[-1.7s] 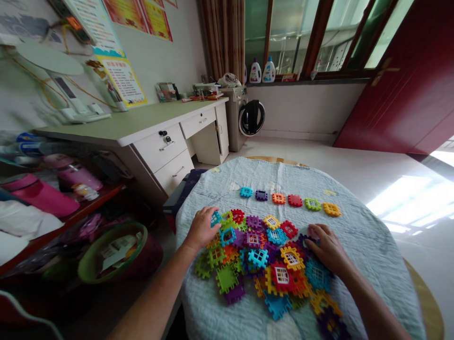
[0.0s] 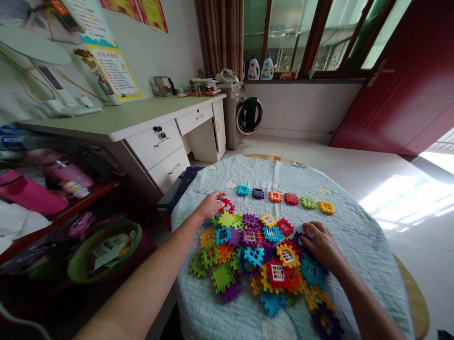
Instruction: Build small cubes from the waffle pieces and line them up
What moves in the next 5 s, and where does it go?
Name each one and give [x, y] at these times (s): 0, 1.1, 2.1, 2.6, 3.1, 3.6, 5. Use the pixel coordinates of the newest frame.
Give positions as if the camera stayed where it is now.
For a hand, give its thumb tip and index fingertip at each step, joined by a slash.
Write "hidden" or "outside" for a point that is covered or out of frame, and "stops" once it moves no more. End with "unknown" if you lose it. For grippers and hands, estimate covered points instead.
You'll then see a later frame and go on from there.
lime green waffle piece: [226, 219] [226, 219] [216, 216] [218, 212] [219, 208] hidden [256, 208]
left hand: [223, 205]/[226, 196] [214, 224]/[227, 209] [214, 223]/[221, 208] [219, 221]/[227, 213] [217, 216]/[225, 201] [230, 215]/[245, 211] [224, 204]/[224, 200]
right hand: [302, 236]/[301, 228] [302, 236]/[301, 228] [302, 236]/[301, 228] [302, 235]/[301, 228] [302, 235]/[300, 228] [302, 236]/[300, 228] [291, 228]/[287, 219]

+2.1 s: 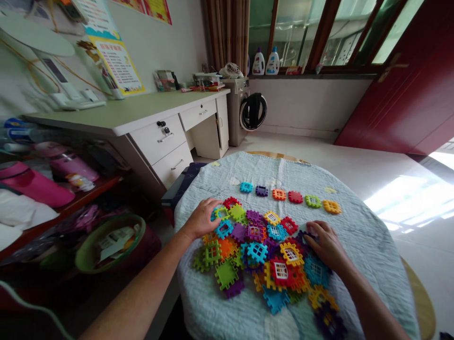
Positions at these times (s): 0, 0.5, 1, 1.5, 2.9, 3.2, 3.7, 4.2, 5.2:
light blue waffle piece: [214, 217] [214, 217] [214, 217] [214, 217] [214, 217] [214, 217] [216, 207] stops
lime green waffle piece: [221, 212] [222, 208] [223, 205] hidden [259, 205] [259, 204] [260, 205] [273, 197] [312, 198]
left hand: [218, 219]/[224, 205] [223, 218]/[231, 210] [221, 213]/[228, 197] [234, 212]/[249, 209] [227, 201]/[227, 196] [224, 202]/[226, 200] [223, 208]/[225, 204] stops
right hand: [306, 234]/[305, 226] [306, 234]/[305, 227] [306, 234]/[304, 226] [306, 234]/[304, 227] [295, 226]/[292, 218] [260, 209]/[256, 199] [262, 211]/[257, 200] [275, 204]/[271, 190] [315, 205]/[307, 190]

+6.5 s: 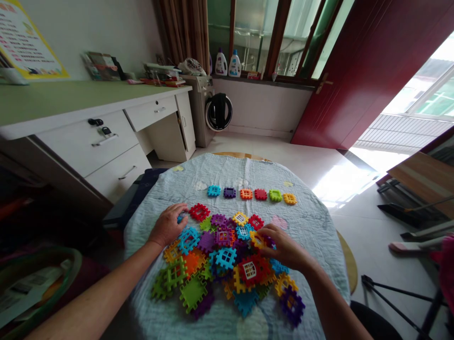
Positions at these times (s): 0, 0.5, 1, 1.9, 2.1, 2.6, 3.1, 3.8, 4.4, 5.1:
yellow piece with white window: [258, 240] [255, 242] [258, 227] [262, 220] [250, 218] [242, 217] [249, 215] [290, 197] stops
yellow piece with white window: [240, 219] [240, 219] [240, 219] [240, 219] [240, 219] [237, 218] [247, 216] [289, 199] stops
red piece with white window: [250, 270] [250, 270] [264, 252] stops
right hand: [260, 247]/[255, 239] [260, 254]/[251, 232] [262, 228]/[258, 228] [259, 224]/[263, 212] [248, 223]/[247, 212] [238, 222]/[242, 217] [246, 222]/[248, 208] [290, 202]/[288, 191] [289, 203]/[283, 192] [293, 213]/[290, 201]

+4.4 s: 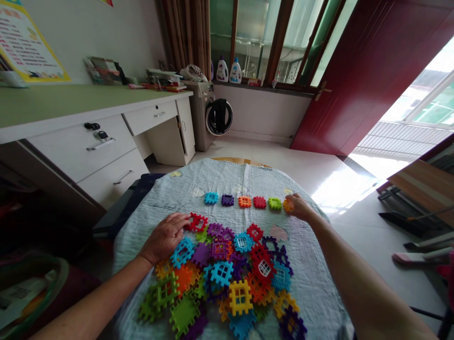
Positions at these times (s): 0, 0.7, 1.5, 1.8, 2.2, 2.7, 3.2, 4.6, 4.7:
red piece with white window: [263, 266] [263, 266] [263, 257] [268, 245] [266, 247] [267, 249] [259, 254] stops
right hand: [289, 212]/[283, 200] [294, 224]/[290, 210] [266, 271]/[258, 257] [272, 244]/[269, 241] [265, 249]/[262, 232] [269, 259]/[257, 244] [266, 265]/[249, 250] stops

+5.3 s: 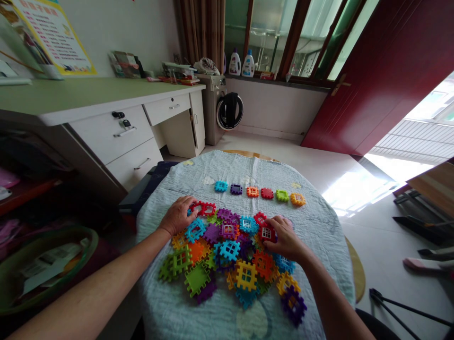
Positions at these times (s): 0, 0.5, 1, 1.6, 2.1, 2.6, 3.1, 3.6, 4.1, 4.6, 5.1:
red piece with white window: [267, 233] [273, 228] [267, 232] [272, 206] [268, 191] stops
left hand: [196, 210]/[197, 205] [197, 210]/[197, 206] [196, 210]/[197, 206] [196, 210]/[198, 205] [195, 209]/[197, 205] [195, 209]/[197, 205] [195, 210]/[197, 205] [191, 202]/[189, 199] [192, 203]/[190, 203] stops
right hand: [267, 241]/[263, 227] [270, 235]/[268, 222] [268, 241]/[264, 227] [271, 214]/[270, 204] [268, 197]/[266, 190] [268, 198]/[266, 190] [275, 200]/[273, 188] [286, 233]/[282, 228] [285, 233]/[281, 230] [290, 234]/[288, 232] [279, 234]/[274, 225]

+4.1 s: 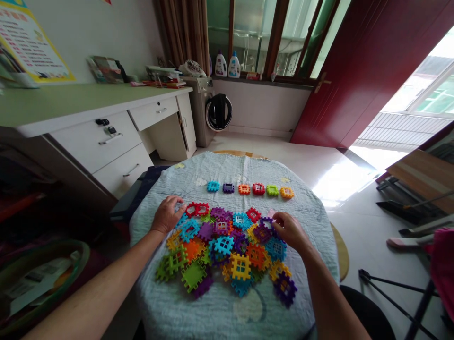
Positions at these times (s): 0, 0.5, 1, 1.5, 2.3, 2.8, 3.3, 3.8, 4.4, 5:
dark purple waffle piece: [267, 225] [267, 225] [268, 223] [267, 217] [258, 215] [256, 218] [265, 221] [263, 212] [267, 214] [255, 222]
right hand: [275, 224]/[272, 222] [281, 225]/[279, 224] [271, 227]/[265, 218] [270, 214]/[268, 211] [244, 241]/[241, 237] [256, 226]/[257, 227] [259, 220]/[258, 221] [265, 213]/[261, 211] [262, 214]/[272, 211] [250, 226]/[250, 218]

